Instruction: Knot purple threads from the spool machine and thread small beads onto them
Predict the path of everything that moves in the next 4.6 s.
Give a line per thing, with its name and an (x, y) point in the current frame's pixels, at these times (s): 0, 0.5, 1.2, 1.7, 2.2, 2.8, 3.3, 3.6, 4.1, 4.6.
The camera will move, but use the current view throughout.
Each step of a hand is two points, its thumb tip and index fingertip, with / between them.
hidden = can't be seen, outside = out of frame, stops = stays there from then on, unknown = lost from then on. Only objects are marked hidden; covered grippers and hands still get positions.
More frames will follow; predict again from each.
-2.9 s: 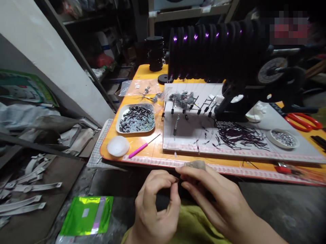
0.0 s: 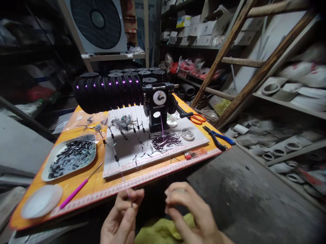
purple thread: (145, 191) (158, 180) (146, 174) (139, 176) (140, 176) (143, 179) (152, 175) (159, 175) (169, 175) (165, 177)
left hand: (135, 206)/(132, 212) (148, 187)/(147, 197) (145, 183)/(145, 194) (133, 186)/(139, 183) (139, 182)/(141, 191) (137, 187)/(147, 180) (152, 183)/(151, 192) (162, 182)/(161, 193) (172, 182)/(173, 184) (155, 189)/(163, 187)
right hand: (176, 203)/(169, 203) (191, 190)/(182, 178) (155, 174)/(143, 172) (138, 163)/(131, 168) (149, 183)/(146, 188) (141, 171)/(131, 178) (159, 181)/(156, 185) (161, 192)/(162, 196) (187, 190)/(179, 193) (178, 184)/(172, 187)

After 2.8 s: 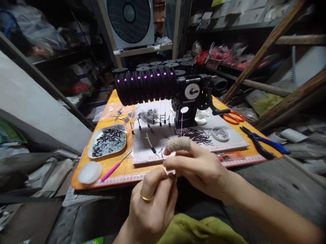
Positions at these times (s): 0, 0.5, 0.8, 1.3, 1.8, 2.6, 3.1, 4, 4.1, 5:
purple thread: (176, 172) (182, 170) (188, 171) (199, 173) (199, 174) (182, 177) (184, 178) (190, 173) (192, 175) (192, 176)
left hand: (169, 179)/(182, 174) (183, 178)/(181, 186) (194, 179)/(190, 189) (205, 181)/(205, 183) (188, 185)/(198, 184) (179, 179)/(179, 189) (179, 182)/(185, 188) (189, 176)/(183, 188) (189, 179)/(187, 189) (188, 179)/(188, 190)
right hand: (175, 164)/(164, 169) (191, 178)/(186, 181) (191, 188)/(191, 192) (221, 193)/(211, 195) (214, 185)/(208, 187) (189, 182)/(186, 197) (183, 180)/(186, 183) (191, 188)/(191, 185) (193, 193)/(199, 190) (193, 166)/(188, 164)

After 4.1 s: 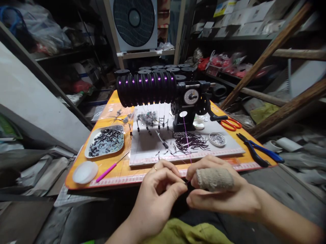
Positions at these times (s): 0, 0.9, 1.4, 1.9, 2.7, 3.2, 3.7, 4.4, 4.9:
purple thread: (188, 179) (187, 180) (187, 183) (184, 181) (183, 183) (189, 181) (183, 183) (181, 184) (185, 182)
left hand: (185, 183)/(182, 194) (184, 184)/(183, 194) (178, 185)/(184, 191) (184, 185)/(179, 199) (182, 186)/(179, 196) (182, 193)/(191, 194) (180, 187)/(178, 202) (180, 187)/(177, 201) (176, 195)/(185, 194)
right hand: (188, 198)/(194, 194) (189, 170)/(184, 168) (183, 180)/(185, 180) (191, 196)/(191, 205) unknown

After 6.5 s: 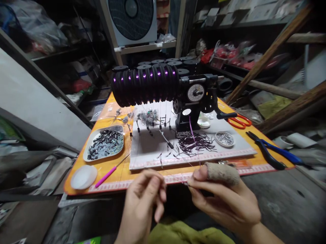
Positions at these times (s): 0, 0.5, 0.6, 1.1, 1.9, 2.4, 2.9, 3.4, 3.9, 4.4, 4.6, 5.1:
purple thread: (184, 182) (181, 185) (183, 180) (180, 175) (180, 176) (179, 183) (179, 179) (177, 180) (179, 189) (175, 188) (175, 185) (175, 183)
left hand: (161, 175)/(165, 178) (175, 162)/(176, 164) (177, 167)/(179, 169) (174, 178)/(183, 177) (170, 176)/(182, 172) (172, 177)/(176, 176) (152, 169)/(148, 165) (167, 173)/(154, 158) (172, 181)/(180, 185) (168, 170)/(163, 163) (170, 173)/(165, 176) (175, 183)/(173, 186)

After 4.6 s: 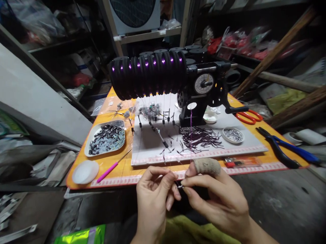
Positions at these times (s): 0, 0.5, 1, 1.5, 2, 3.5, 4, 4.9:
purple thread: (179, 184) (180, 182) (180, 182) (179, 182) (180, 182) (177, 187) (174, 185) (179, 201)
left hand: (174, 171)/(169, 175) (180, 182)/(177, 185) (179, 184)/(179, 188) (187, 189)/(180, 175) (170, 178)/(177, 181) (169, 202)/(172, 201) (165, 196)/(168, 196) (167, 189)/(171, 189)
right hand: (189, 183)/(185, 185) (188, 182)/(185, 182) (187, 183)/(185, 182) (188, 186)/(181, 186) (189, 184)/(183, 181) (190, 183)/(187, 181) (189, 182)/(186, 180) (189, 199)/(184, 206)

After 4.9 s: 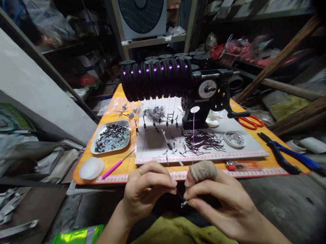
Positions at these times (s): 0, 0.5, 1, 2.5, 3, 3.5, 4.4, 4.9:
pink-handled hook needle: (117, 165) (118, 164) (151, 201) hidden (149, 225) outside hidden hidden
blue-handled pliers: (297, 156) (297, 156) (297, 156) (297, 156) (289, 152) (192, 223) (173, 227) (170, 222)
purple thread: (182, 197) (158, 209) (168, 190) hidden (137, 193) (137, 211) (154, 201) (149, 203)
left hand: (171, 185)/(176, 185) (120, 169)/(123, 162) (144, 208)/(156, 204) unknown
right hand: (191, 196)/(187, 202) (165, 207)/(154, 214) (173, 195)/(170, 197) (221, 173)/(207, 167) (277, 154)/(273, 147) (196, 226)/(187, 203) (174, 239)/(168, 219) (168, 232)/(162, 215)

